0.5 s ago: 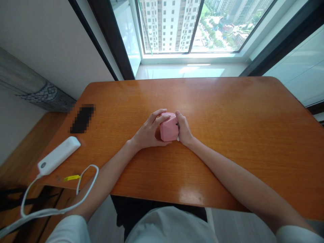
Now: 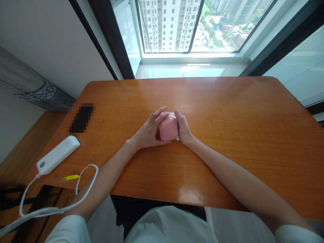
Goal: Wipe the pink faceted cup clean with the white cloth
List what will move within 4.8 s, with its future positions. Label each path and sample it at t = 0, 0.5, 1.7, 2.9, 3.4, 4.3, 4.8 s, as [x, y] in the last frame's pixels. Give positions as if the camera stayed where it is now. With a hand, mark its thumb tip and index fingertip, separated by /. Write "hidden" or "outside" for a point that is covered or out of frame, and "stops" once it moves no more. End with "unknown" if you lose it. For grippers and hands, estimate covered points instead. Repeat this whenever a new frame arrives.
white cloth: [178, 136] [177, 135] [178, 136] hidden [177, 135] [177, 129] [178, 130]

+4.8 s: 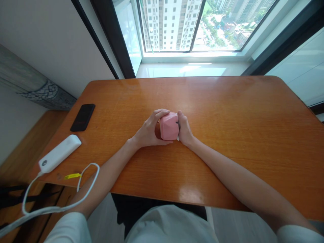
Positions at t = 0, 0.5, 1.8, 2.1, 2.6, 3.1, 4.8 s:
white cloth: [179, 130] [180, 131] [179, 134] [179, 135] [179, 137] [178, 137] hidden
left hand: [172, 143]/[169, 113] [172, 143]/[170, 112] [171, 143]/[171, 113] [171, 143]/[171, 112] [172, 144]/[172, 111] [172, 141]/[168, 110] [174, 139]/[175, 126]

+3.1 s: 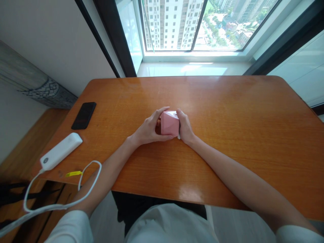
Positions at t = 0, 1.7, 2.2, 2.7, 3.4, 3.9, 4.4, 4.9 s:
white cloth: [179, 136] hidden hidden [179, 135] [178, 134] [177, 127] [178, 126] [178, 130]
left hand: [173, 140]/[169, 109] [175, 138]/[176, 125] [175, 134]/[181, 120] [173, 125]/[177, 117] [169, 109]/[172, 114] [165, 104]/[171, 112] [169, 141]/[177, 128] [169, 131]/[175, 118]

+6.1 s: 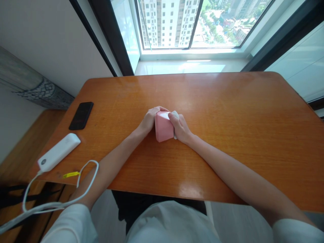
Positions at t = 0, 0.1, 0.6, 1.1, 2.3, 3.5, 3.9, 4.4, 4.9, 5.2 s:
pink faceted cup: [165, 126] [164, 126] [166, 121] [170, 105] [163, 109] [160, 112] [164, 109] [161, 114] [163, 112] [167, 111]
white cloth: [175, 122] [175, 121] [177, 122] [173, 116] [207, 91] [160, 107] [175, 103] [164, 108] [167, 106] [180, 104]
left hand: [160, 106]/[167, 114] [159, 107]/[165, 115] [155, 106]/[159, 103] [171, 119]/[169, 104] [165, 112]/[159, 100] [167, 115]/[160, 104] [167, 117]/[161, 102] stops
right hand: [168, 112]/[171, 126] [167, 113]/[172, 127] [172, 106]/[173, 121] [176, 104]/[169, 116] [217, 94]/[205, 90] [159, 114]/[155, 97] [177, 97]/[170, 99] [161, 120]/[156, 103] [168, 112]/[162, 99] [181, 100]/[173, 102]

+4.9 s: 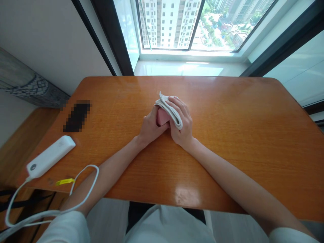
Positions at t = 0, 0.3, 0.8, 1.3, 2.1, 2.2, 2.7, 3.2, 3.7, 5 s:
white cloth: [170, 110] [182, 108] [162, 119] [181, 108] [177, 105] [182, 107] [165, 119] [173, 109] [183, 108] [177, 110]
right hand: [171, 117]/[165, 103] [184, 104]/[175, 106] [157, 134]/[147, 117] [185, 103]/[175, 105] [179, 109]/[171, 102] [183, 103]/[175, 105] [157, 134]/[147, 118] [173, 114]/[167, 102] [183, 104]/[175, 107] [175, 115]/[169, 104]

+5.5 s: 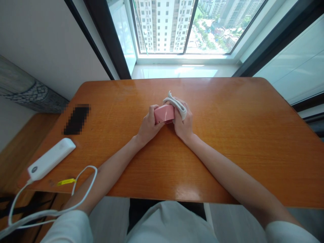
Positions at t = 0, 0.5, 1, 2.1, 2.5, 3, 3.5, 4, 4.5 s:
white cloth: [176, 105] [164, 114] [180, 105] [169, 109] [167, 112] [172, 108] [169, 108] [169, 111] [171, 106]
right hand: [176, 108]/[169, 101] [156, 126]/[148, 110] [181, 102]/[173, 106] [165, 118]/[163, 101] [159, 123]/[153, 107] [170, 114]/[166, 101] [166, 116]/[161, 103] [162, 122]/[158, 105] [170, 111]/[165, 101]

